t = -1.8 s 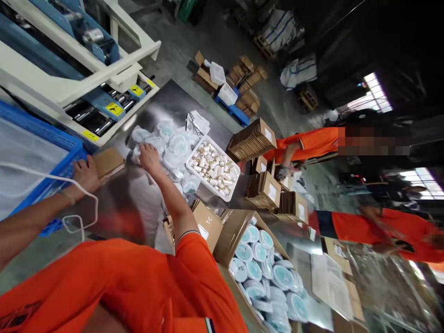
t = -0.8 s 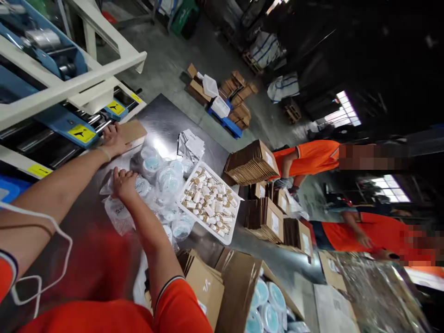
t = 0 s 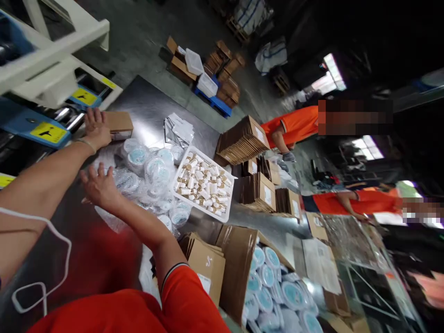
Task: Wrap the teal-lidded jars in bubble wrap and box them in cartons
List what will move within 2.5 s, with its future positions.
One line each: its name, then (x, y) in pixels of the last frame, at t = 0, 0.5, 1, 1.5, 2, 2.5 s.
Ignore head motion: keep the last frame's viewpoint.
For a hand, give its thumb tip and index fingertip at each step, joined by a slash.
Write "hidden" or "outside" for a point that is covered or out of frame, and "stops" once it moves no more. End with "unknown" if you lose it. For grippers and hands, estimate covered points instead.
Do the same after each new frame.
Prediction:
small brown cardboard carton: (117, 125) (122, 126) (128, 128) (127, 134) stops
small brown cardboard carton: (206, 270) (206, 270) (206, 270) (194, 276) (198, 284) (82, 297)
right hand: (82, 197)/(81, 173) (98, 223)/(81, 217) (151, 256)/(149, 238) (218, 303)/(215, 289) (213, 306)/(216, 289) (101, 283)/(106, 276)

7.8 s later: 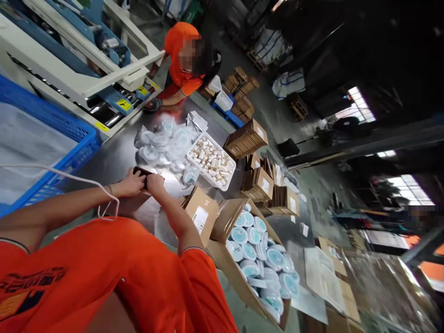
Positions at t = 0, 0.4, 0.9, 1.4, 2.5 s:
small brown cardboard carton: (144, 179) (146, 180) (147, 179) (143, 180) (129, 125)
left hand: (141, 189)/(141, 190) (149, 188)/(150, 178) (146, 187)/(147, 177) (146, 177)/(144, 171) (122, 159)/(110, 139)
right hand: (141, 186)/(144, 183) (159, 183)/(159, 178) (151, 186)/(149, 182) (152, 184)/(155, 178) (140, 130)/(140, 118)

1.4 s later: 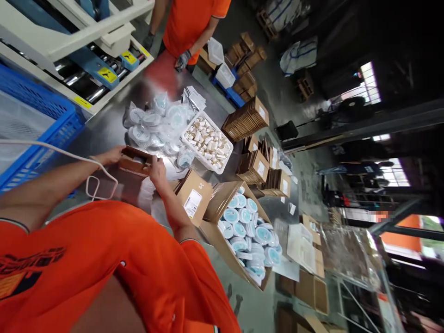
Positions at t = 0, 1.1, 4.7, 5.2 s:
small brown cardboard carton: (136, 163) (116, 101) hidden hidden
small brown cardboard carton: (194, 196) (194, 196) (132, 165) (133, 162)
left hand: (138, 159)/(136, 153) (111, 140)/(96, 117) (129, 157)/(128, 156) (132, 160)/(122, 140)
right hand: (146, 167)/(148, 161) (129, 106)/(128, 92) (127, 173)/(126, 170) (125, 173)/(139, 157)

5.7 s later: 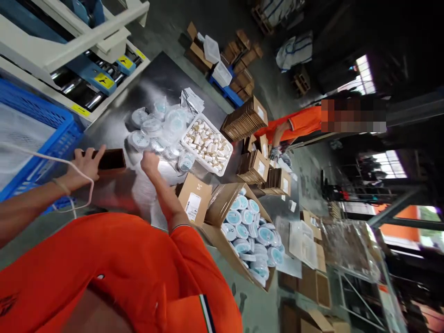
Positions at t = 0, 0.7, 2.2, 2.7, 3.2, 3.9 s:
small brown cardboard carton: (110, 162) (127, 162) (137, 158) (144, 160) (138, 162) (102, 144)
left hand: (100, 169)/(99, 143) (131, 169)/(126, 141) (137, 167)/(140, 164) (138, 163)/(141, 154) (136, 156)/(137, 153) unknown
right hand: (137, 162)/(135, 160) (145, 163)/(142, 149) (140, 164)/(142, 161) (147, 165)/(144, 164) (150, 164)/(151, 152) (115, 150)/(109, 134)

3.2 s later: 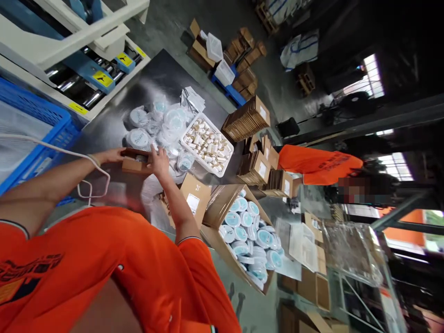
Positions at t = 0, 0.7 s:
small brown cardboard carton: (137, 162) (101, 143)
right hand: (150, 164)/(151, 153) (114, 150)/(108, 134)

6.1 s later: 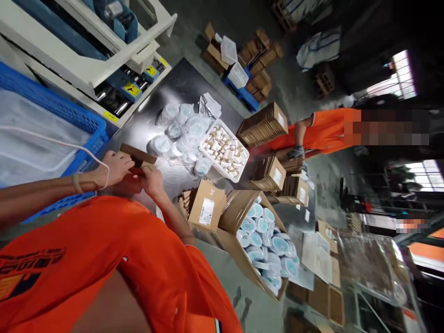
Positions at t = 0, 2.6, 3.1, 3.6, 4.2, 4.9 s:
small brown cardboard carton: (137, 161) (155, 164) (154, 168) (154, 162) (158, 167) (154, 168)
wrapped teal-lidded jar: (160, 146) (160, 167) (158, 171) (157, 169) (155, 167) hidden
small white and gold bottle: hidden hidden (212, 149) (192, 158) (165, 170) hidden
left hand: (128, 167)/(129, 168) (150, 174)/(158, 174) (151, 174)/(153, 174) (153, 173)/(152, 175) (153, 164)/(157, 161) (151, 164)/(152, 158)

